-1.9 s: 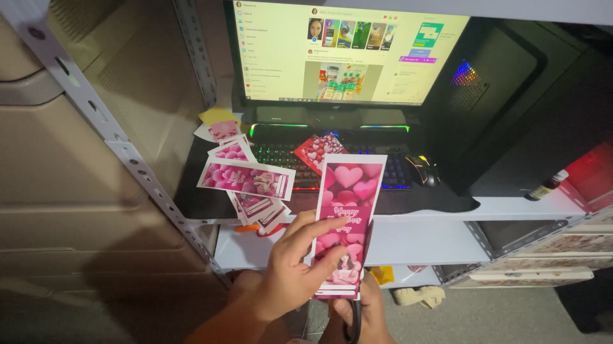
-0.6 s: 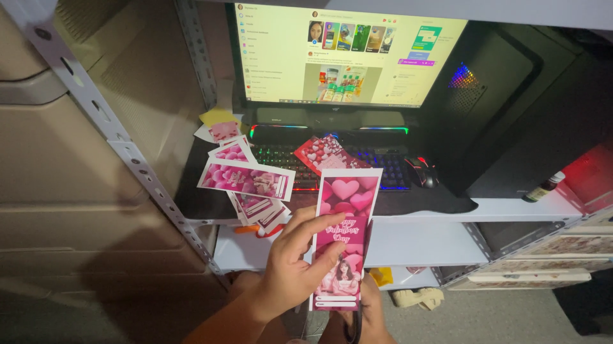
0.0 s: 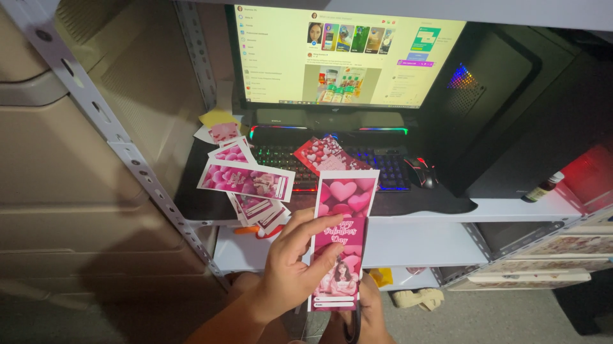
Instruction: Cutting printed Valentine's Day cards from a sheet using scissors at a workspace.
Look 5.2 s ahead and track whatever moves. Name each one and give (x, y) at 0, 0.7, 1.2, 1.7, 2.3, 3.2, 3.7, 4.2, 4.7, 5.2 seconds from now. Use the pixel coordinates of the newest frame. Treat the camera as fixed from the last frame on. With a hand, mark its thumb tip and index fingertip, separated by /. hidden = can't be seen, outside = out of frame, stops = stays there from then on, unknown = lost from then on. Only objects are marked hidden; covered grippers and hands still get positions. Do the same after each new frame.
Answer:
pink Valentine's Day card: (340, 241) (341, 247) (341, 246) (341, 249) (340, 248) (339, 251) (338, 251) (340, 255) (334, 267) (337, 272)
black-handled scissors: (357, 305) (358, 307) (357, 302) (357, 311) (357, 309) (355, 317) stops
left hand: (338, 245)/(339, 219) (340, 249)/(340, 223) (339, 249)/(339, 223) (339, 252)/(339, 224) (337, 252)/(338, 224) (336, 257)/(338, 227) (335, 256)/(337, 227) (338, 259)/(339, 231) (341, 247)/(341, 219) (342, 252)/(344, 225)
right hand: (339, 303)/(327, 277) (338, 303)/(329, 274) (337, 305)/(323, 281) (335, 305)/(324, 279) (337, 305)/(325, 279) (330, 307)/(319, 279) (327, 307)/(317, 279) (327, 307)/(317, 279) (327, 296)/(318, 275) (329, 291)/(322, 277)

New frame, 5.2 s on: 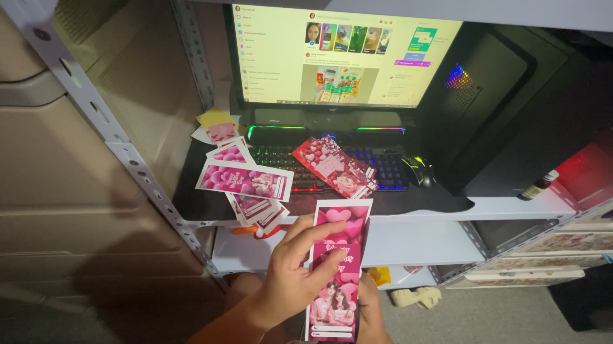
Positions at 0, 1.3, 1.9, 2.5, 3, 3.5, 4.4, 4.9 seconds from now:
pink Valentine's Day card: (337, 269) (335, 272) (332, 272) (310, 264) (304, 207) (284, 206) (280, 215) (278, 215)
black-handled scissors: (356, 313) (356, 313) (356, 298) (407, 213) (405, 227) (351, 264) (349, 262) (347, 261)
left hand: (342, 249)/(344, 222) (341, 255)/(344, 227) (339, 256)/(343, 229) (311, 258)/(330, 200) (339, 232)/(331, 249) (331, 221)/(324, 196) stops
right hand: (329, 289)/(321, 275) (327, 288)/(321, 281) (333, 285)/(329, 282) (361, 242)/(367, 240) (355, 244)/(350, 249) (348, 303)/(325, 287) (343, 305)/(325, 285) (341, 301)/(324, 284)

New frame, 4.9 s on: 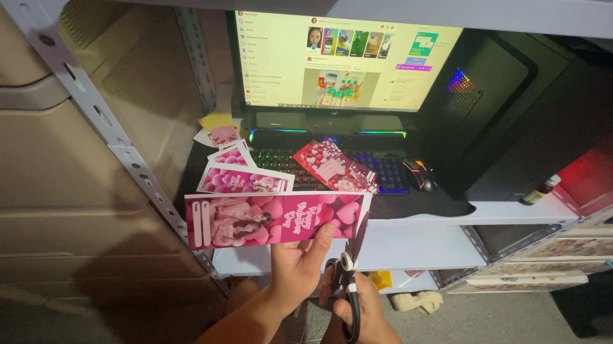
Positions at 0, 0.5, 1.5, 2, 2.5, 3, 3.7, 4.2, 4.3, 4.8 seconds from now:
pink Valentine's Day card: (278, 219) (277, 218) (270, 220) (271, 207) (270, 209) stops
black-handled scissors: (347, 265) (345, 263) (339, 263) (337, 251) stops
left hand: (330, 228)/(322, 201) (328, 229)/(319, 202) (322, 229)/(315, 207) (319, 216)/(316, 205) (319, 215)/(315, 204) (319, 216)/(313, 198) stops
right hand: (340, 306)/(324, 288) (338, 305)/(322, 288) (335, 307)/(316, 286) (334, 295)/(314, 279) (332, 289)/(315, 277) (332, 289)/(314, 276) (332, 285)/(313, 278) (332, 282)/(313, 286) (332, 282)/(313, 285) (333, 282)/(315, 290)

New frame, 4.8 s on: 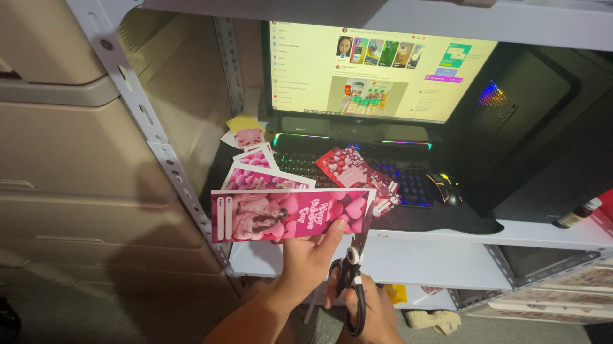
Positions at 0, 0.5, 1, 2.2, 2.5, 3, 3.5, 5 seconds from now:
pink Valentine's Day card: (291, 214) (291, 214) (292, 214) (316, 210) (352, 228) (333, 177) (341, 167) (347, 170)
black-handled scissors: (353, 257) (353, 256) (353, 256) (374, 254) (408, 243) (364, 263) (353, 271) (353, 270)
left hand: (341, 222)/(335, 203) (342, 222)/(336, 202) (342, 222)/(337, 204) (346, 241)/(347, 229) (347, 263)/(338, 203) (338, 236)/(334, 202) (346, 231)/(344, 203) (350, 236)/(350, 207)
right hand: (351, 290)/(331, 297) (351, 287)/(332, 300) (350, 290)/(335, 307) (358, 276)/(345, 295) (359, 263)/(366, 263) (353, 297)/(339, 287) (347, 308)/(335, 297) (349, 303)/(337, 307)

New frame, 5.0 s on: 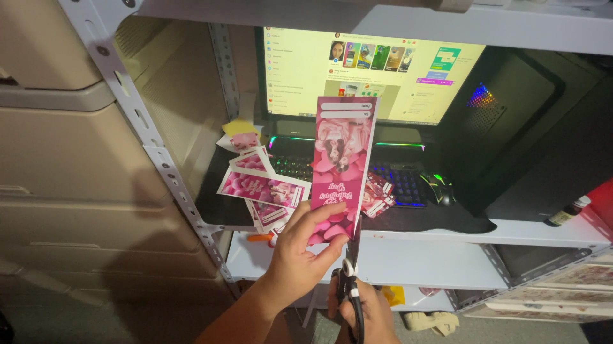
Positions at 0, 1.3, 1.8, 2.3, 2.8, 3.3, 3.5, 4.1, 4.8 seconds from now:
pink Valentine's Day card: (340, 170) (342, 171) (342, 171) (342, 173) (340, 173) (343, 179) (341, 179) (338, 197) (338, 198)
right hand: (344, 301)/(333, 307) (348, 302)/(332, 309) (351, 303)/(335, 312) (351, 302)/(338, 322) stops

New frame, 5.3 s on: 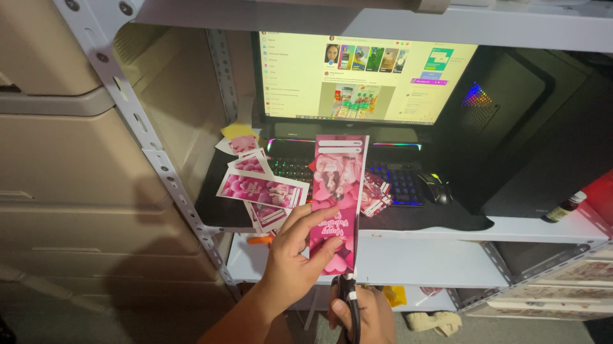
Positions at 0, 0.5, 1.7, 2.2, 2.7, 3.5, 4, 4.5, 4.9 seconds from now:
pink Valentine's Day card: (337, 205) (340, 212) (333, 225) (337, 228) stops
black-handled scissors: (349, 276) (351, 279) (350, 286) stops

